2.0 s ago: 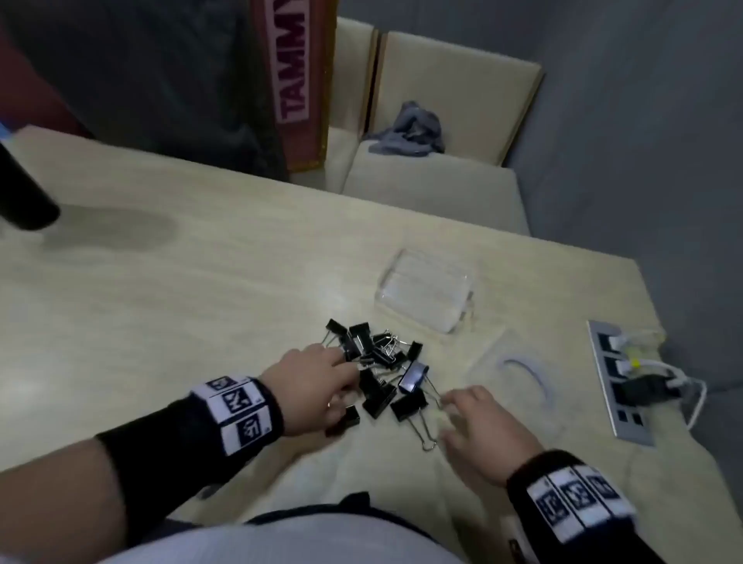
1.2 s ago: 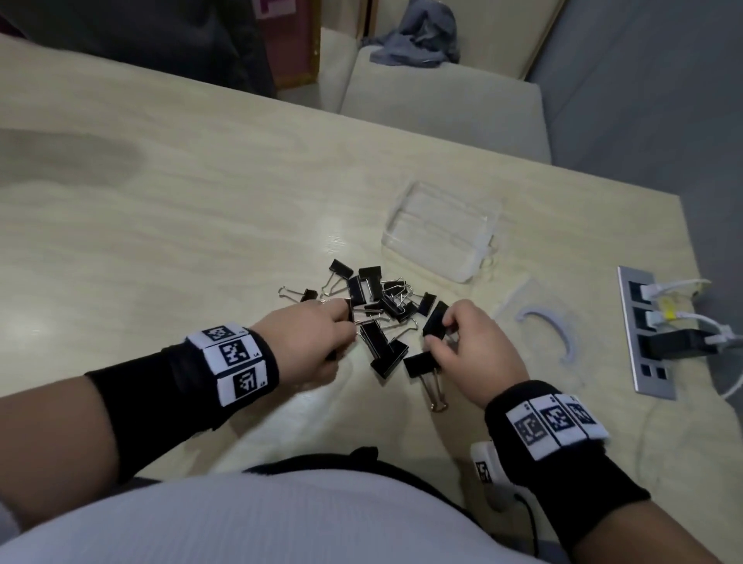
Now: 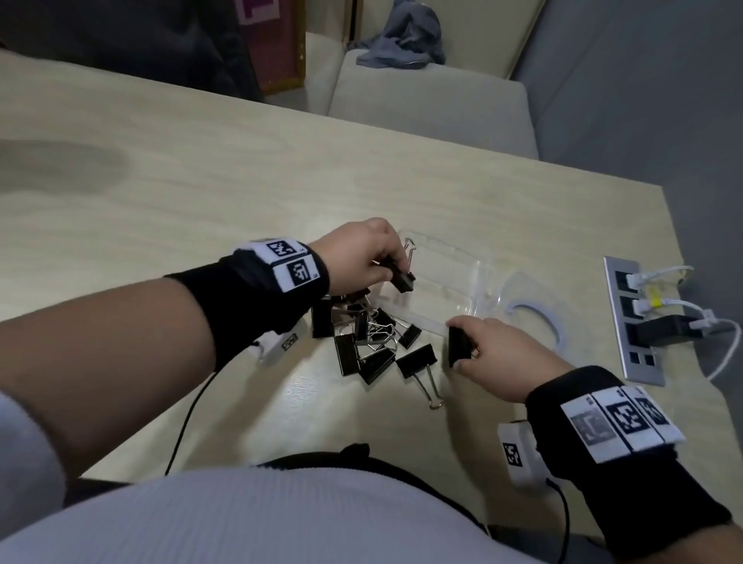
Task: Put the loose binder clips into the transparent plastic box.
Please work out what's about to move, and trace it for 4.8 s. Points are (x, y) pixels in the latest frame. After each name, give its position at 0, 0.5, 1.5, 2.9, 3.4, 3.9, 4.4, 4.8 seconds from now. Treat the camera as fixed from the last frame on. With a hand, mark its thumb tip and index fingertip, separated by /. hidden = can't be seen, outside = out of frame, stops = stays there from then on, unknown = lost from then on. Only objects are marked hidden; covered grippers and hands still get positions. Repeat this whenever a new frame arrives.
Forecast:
large black binder clip: (460, 345) (470, 287) (415, 306) stops
large black binder clip: (416, 361) (416, 361) (412, 365) (467, 280) (459, 321) stops
large black binder clip: (347, 355) (347, 355) (350, 373) (408, 282) (393, 290) (386, 283) stops
large black binder clip: (376, 365) (376, 365) (376, 365) (376, 365) (376, 365) (376, 365) (390, 383) (453, 325)
large black binder clip: (322, 317) (322, 317) (322, 317) (322, 317) (322, 317) (322, 317) (325, 326) (328, 333)
left hand: (388, 275)/(407, 268) (378, 270)/(400, 280) (349, 394)/(385, 361) (401, 269)/(413, 246) (396, 275)/(418, 272) (373, 274)/(397, 269) (337, 339)/(339, 331) (341, 338)/(344, 324)
right hand: (456, 359)/(447, 319) (457, 301)/(470, 264) (402, 382)/(408, 347) (469, 279)/(480, 291) (460, 309)/(458, 304) (431, 326)/(428, 321) (382, 386)/(385, 371) (437, 322)/(445, 311)

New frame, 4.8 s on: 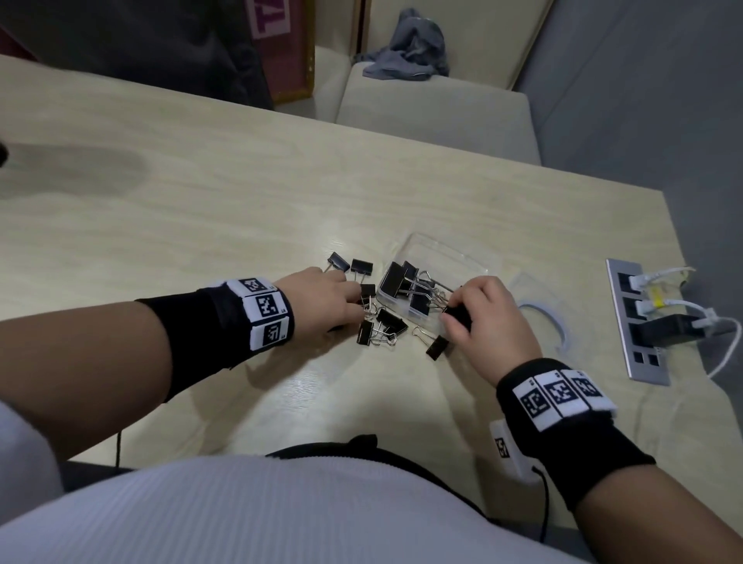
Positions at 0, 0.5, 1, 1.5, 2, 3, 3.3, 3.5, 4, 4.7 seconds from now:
large black binder clip: (338, 327) (352, 330) (357, 337) (449, 297) (452, 303) stops
small black binder clip: (338, 263) (338, 263) (338, 263) hidden hidden hidden (407, 221) (435, 253) stops
small black binder clip: (361, 267) (361, 267) (361, 267) (362, 264) (363, 262) (343, 280) (343, 280) (343, 280) (343, 280) hidden
small black binder clip: (437, 348) (437, 348) (437, 348) (437, 348) (437, 348) (437, 348) (437, 348) (437, 348) (437, 348) (408, 358)
small black binder clip: hidden hidden hidden hidden (396, 323) (396, 323) (387, 360) (393, 366) (438, 280) (468, 263)
left hand: (351, 333)/(353, 321) (338, 318)/(346, 318) (349, 355)/(350, 326) (403, 313)/(406, 285) (349, 275)/(364, 249) (362, 262)/(354, 260) (410, 233)/(412, 217) (407, 238)/(412, 214) (291, 330)/(299, 289) (426, 245)/(422, 231)
right hand: (443, 318)/(451, 308) (423, 335)/(422, 326) (398, 343)/(400, 341) (453, 287)/(448, 276) (446, 303)/(440, 290) (404, 347)/(395, 330) (384, 365)/(378, 343) (388, 367)/(387, 347) (425, 280)/(433, 269) (412, 380)/(406, 360)

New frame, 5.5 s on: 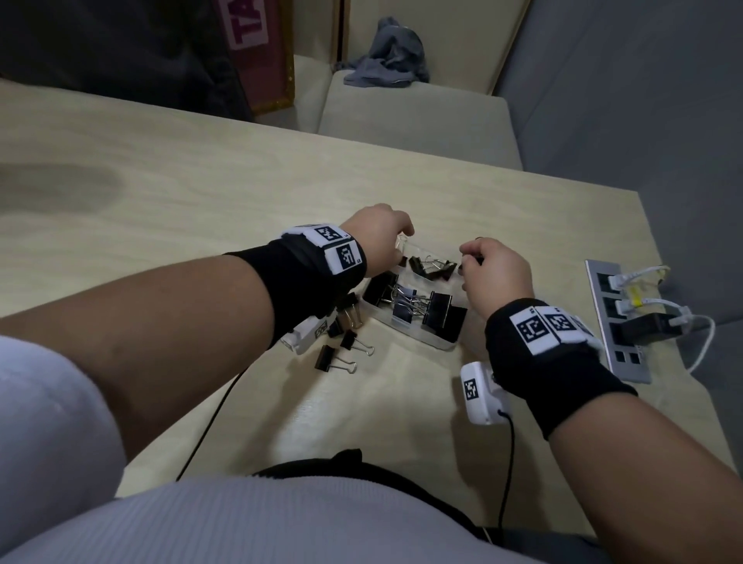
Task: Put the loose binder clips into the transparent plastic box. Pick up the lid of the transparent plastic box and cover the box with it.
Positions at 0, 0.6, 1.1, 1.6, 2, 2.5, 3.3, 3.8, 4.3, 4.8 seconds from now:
transparent plastic box: (420, 295) (420, 295) (420, 295) (420, 295) (420, 295) (420, 295) (420, 295) (422, 295) (401, 306) (386, 301)
large black binder clip: (453, 323) (453, 323) (453, 323) (453, 323) (453, 323) (453, 323) (453, 323) (442, 326) (430, 329) (419, 332)
large black binder clip: (437, 310) (437, 310) (437, 310) (437, 310) (437, 310) (437, 310) (437, 310) (443, 316) (415, 326) (398, 325)
small black binder clip: (334, 327) (334, 327) (326, 300) (408, 237) (394, 254) (394, 254) (394, 254) (394, 254) hidden hidden
small black binder clip: (325, 358) (325, 358) (325, 358) (325, 358) (325, 358) (365, 386) (455, 280) hidden hidden hidden
small black binder clip: (348, 340) (344, 346) (390, 300) (436, 255) (435, 258) (435, 258) (435, 258) hidden hidden hidden
small black binder clip: (467, 265) (464, 290) (464, 290) (464, 290) (464, 290) (464, 290) (466, 289) (467, 289) hidden hidden
left hand: (398, 247)/(409, 232) (316, 327)/(329, 304) (318, 307)/(315, 294) (397, 245)/(394, 239) (354, 263)/(362, 257) (352, 329)/(352, 304) (334, 322)/(338, 300) (350, 261)/(344, 247) (397, 265)/(415, 240) (384, 329)/(392, 284)
right hand: (469, 255)/(459, 248) (349, 359)/(333, 333) (384, 365)/(370, 363) (440, 261)/(442, 241) (356, 369)/(335, 343) (373, 381)/(375, 367) (448, 281)/(454, 279) (454, 319)/(465, 309) (427, 329)/(436, 322) (480, 333)/(523, 325)

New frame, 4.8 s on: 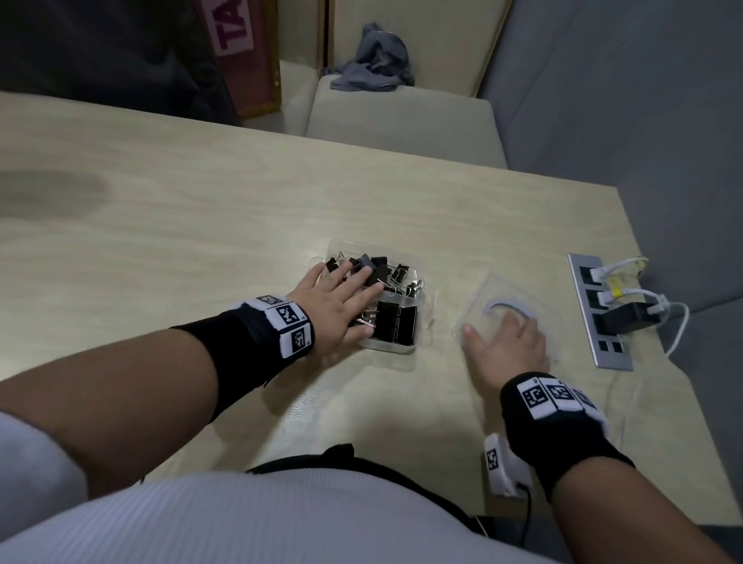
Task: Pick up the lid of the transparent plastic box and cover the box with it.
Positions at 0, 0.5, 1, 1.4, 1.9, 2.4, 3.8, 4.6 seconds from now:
transparent lid with handle: (506, 328) (476, 336) (461, 352) (461, 352) (514, 265) (377, 262) (365, 293) (364, 293)
left hand: (373, 325)/(380, 281) (383, 329)/(391, 276) (386, 353)/(399, 290) (385, 354)/(402, 291) (389, 321)/(392, 263) (340, 228)/(335, 224) (326, 261)/(315, 257) (331, 273)/(314, 286)
right hand: (467, 327)/(508, 318) (477, 327)/(503, 316) (490, 331)/(517, 314) (480, 339)/(506, 353) (546, 248)/(562, 248) (437, 255)/(431, 250) (419, 309)/(425, 292) (409, 312)/(421, 300)

